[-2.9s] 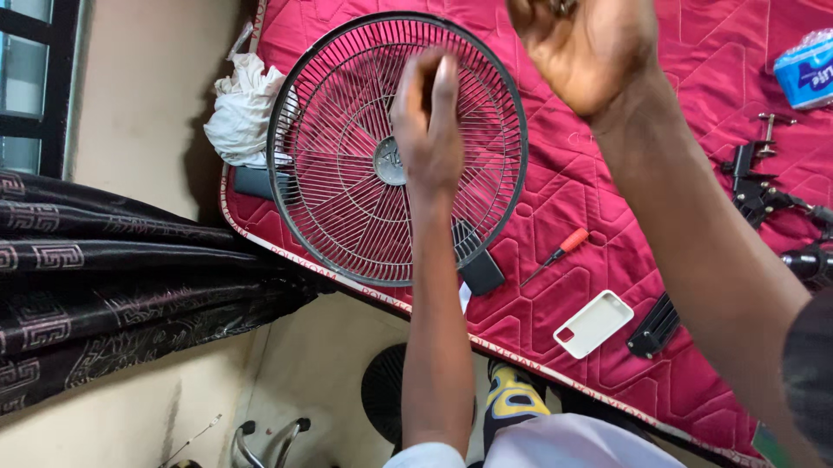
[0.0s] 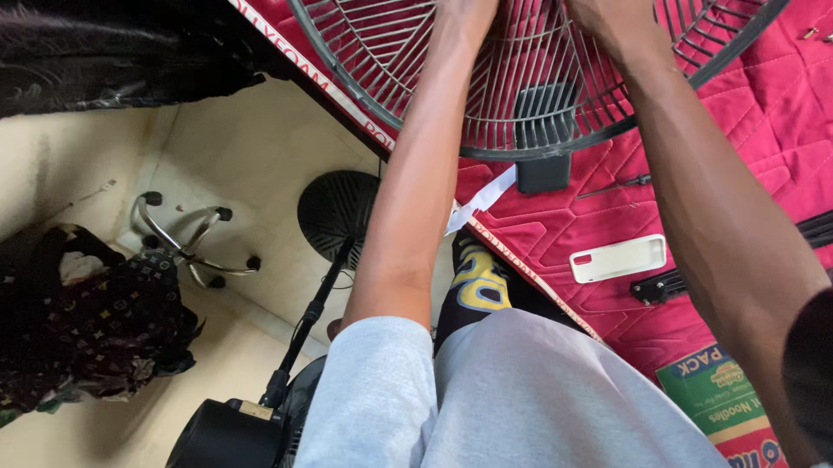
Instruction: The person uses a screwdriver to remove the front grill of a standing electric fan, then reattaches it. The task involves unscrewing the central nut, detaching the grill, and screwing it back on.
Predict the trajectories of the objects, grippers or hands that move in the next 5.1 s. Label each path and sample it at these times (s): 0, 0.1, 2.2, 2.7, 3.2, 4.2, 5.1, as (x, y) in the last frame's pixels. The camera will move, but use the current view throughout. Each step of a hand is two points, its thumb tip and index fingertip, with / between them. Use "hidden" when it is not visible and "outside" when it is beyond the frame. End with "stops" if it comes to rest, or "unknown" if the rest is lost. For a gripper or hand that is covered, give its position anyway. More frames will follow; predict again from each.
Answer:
black round front fan grill: (534, 32) (534, 32) (534, 32) (569, 10) (557, 14) outside outside

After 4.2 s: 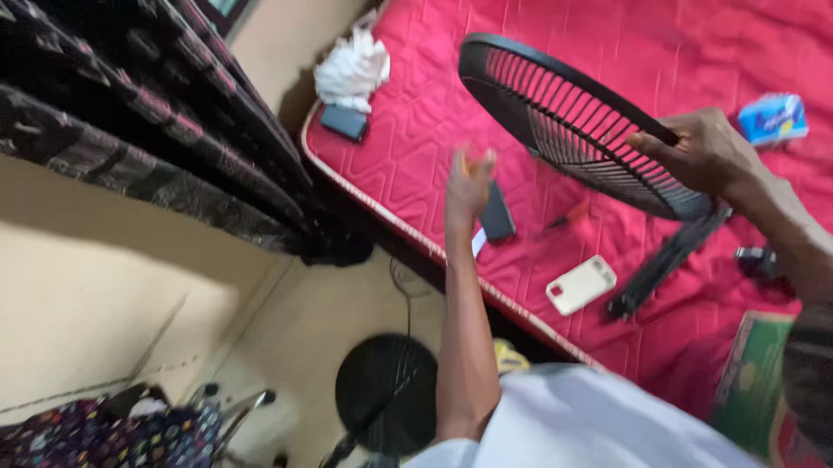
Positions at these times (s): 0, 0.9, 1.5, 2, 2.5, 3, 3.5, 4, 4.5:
black round front fan grill: (586, 133) (608, 119) (610, 116) (604, 118) (619, 113) (604, 121) (611, 137) (604, 153) (615, 241)
red-handled screwdriver: (568, 218) (568, 218) (568, 218) (568, 218) (607, 224) (610, 218) (599, 226) (553, 245) (633, 380)
left hand: (490, 162)/(469, 149) (510, 238)/(473, 225) (549, 220)/(524, 192) (559, 262)/(559, 251) (555, 254)/(550, 251) (565, 243)/(559, 240) (566, 233)/(576, 238) (533, 193)/(542, 183) (672, 229)/(670, 207)
right hand: (630, 141)/(656, 151) (651, 57)/(695, 74) (663, 55)/(690, 75) (644, 64)/(680, 87) (643, 72)/(673, 95) (651, 91)/(686, 112) (682, 108)/(711, 133) (676, 161)/(711, 181) (637, 247)/(679, 255)

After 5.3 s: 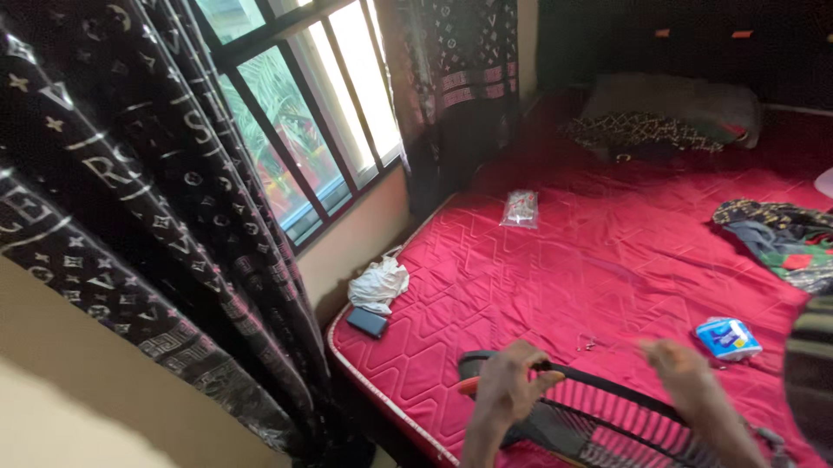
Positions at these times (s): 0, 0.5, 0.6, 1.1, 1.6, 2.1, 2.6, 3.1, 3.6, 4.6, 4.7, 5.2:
black round front fan grill: (612, 419) (615, 416) (598, 414) outside outside outside hidden hidden hidden hidden hidden hidden
red-handled screwdriver: (470, 386) (463, 420) (441, 435) hidden hidden hidden hidden hidden hidden hidden hidden hidden
left hand: (561, 380)/(545, 365) (574, 390)/(543, 373) (553, 399)/(518, 383) outside outside unknown
right hand: (651, 344)/(647, 355) (709, 352)/(713, 366) (711, 356)/(716, 371) (647, 412)/(657, 432) (544, 467)/outside outside outside outside outside outside outside outside

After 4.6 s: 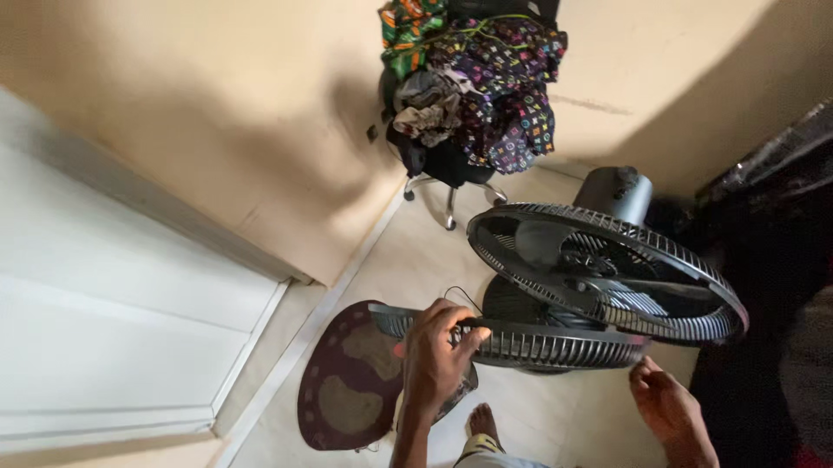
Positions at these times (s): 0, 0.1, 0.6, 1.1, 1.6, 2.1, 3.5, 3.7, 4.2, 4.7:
black round front fan grill: (514, 343) (502, 327) (525, 301) (563, 296) (582, 283) (579, 247) (565, 244) stops
red-handled screwdriver: (400, 350) (397, 330) (416, 310) (445, 298) (462, 246) (476, 203) (484, 232) (483, 238) (480, 232) (478, 227)
left hand: (489, 326)/(470, 317) (485, 316)/(470, 305) (502, 283)/(483, 273) (531, 280)/(513, 267) (545, 244)/(525, 237) (558, 194)/(544, 188) (563, 220)/(549, 208) (561, 221)/(548, 211) (558, 225)/(545, 212) (554, 223)/(544, 210)
right hand: (651, 360)/(636, 351) (642, 364)/(626, 354) (675, 343)/(664, 355) (688, 334)/(676, 335) (723, 320)/(740, 312) (730, 280)/(757, 280) (638, 253)/(665, 226) (640, 250)/(662, 226) (691, 321)/(697, 313) (639, 349)/(623, 334)

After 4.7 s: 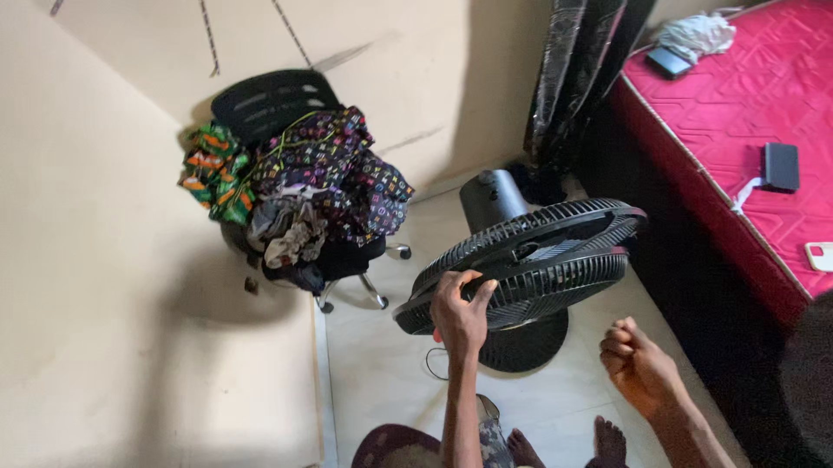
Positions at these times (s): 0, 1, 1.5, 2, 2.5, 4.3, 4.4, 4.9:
black round front fan grill: (515, 296) (540, 317) (528, 325) (538, 336) (518, 357) (487, 351) (491, 358) (517, 344)
red-handled screwdriver: (437, 334) (468, 362) (449, 353) hidden hidden hidden hidden (447, 422)
left hand: (494, 283)/(477, 277) (521, 307)/(503, 302) (517, 315)/(501, 307) (510, 339)/(495, 331) (482, 353)/(472, 346) (426, 353)/(413, 344) (427, 357)/(414, 348) (465, 374)/(456, 369)
right hand: (628, 317)/(608, 315) (685, 352)/(671, 355) (634, 367)/(620, 366) (635, 373)/(622, 372) (602, 349)/(594, 351) (623, 332)/(619, 328) (633, 325)/(627, 320) (627, 313)/(610, 317)

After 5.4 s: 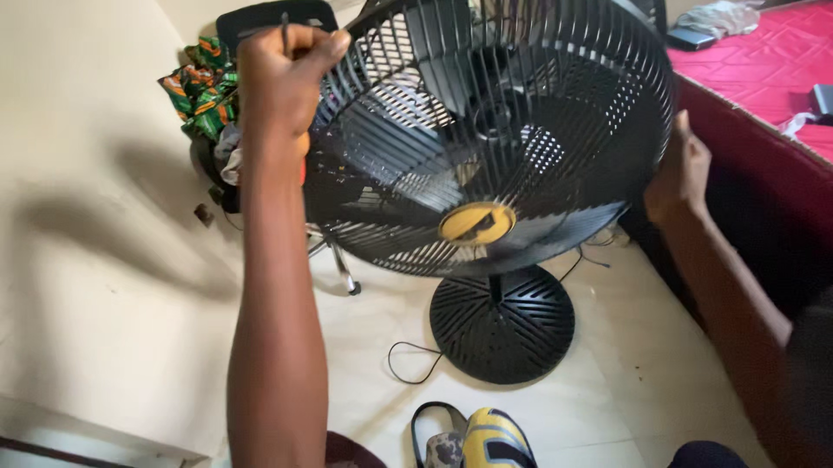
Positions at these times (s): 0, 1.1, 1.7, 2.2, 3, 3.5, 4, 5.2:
black round front fan grill: (488, 137) (521, 108) (519, 106) (521, 106) (517, 101) (520, 86) (517, 111) (521, 105)
red-handled screwdriver: (302, 159) hidden hidden (276, 53) (253, 52) (251, 57) hidden (297, 45)
left hand: (345, 40)/(335, 49) (362, 15)/(351, 12) outside outside outside/(336, 30) outside/(338, 23) outside/(354, 34) outside
right hand: (685, 124)/(653, 129) (706, 28)/(676, 41) (707, 28)/(671, 53) (707, 17)/(675, 48) outside/(690, 16) outside/(684, 20) (702, 12)/(672, 44) (681, 1)/outside

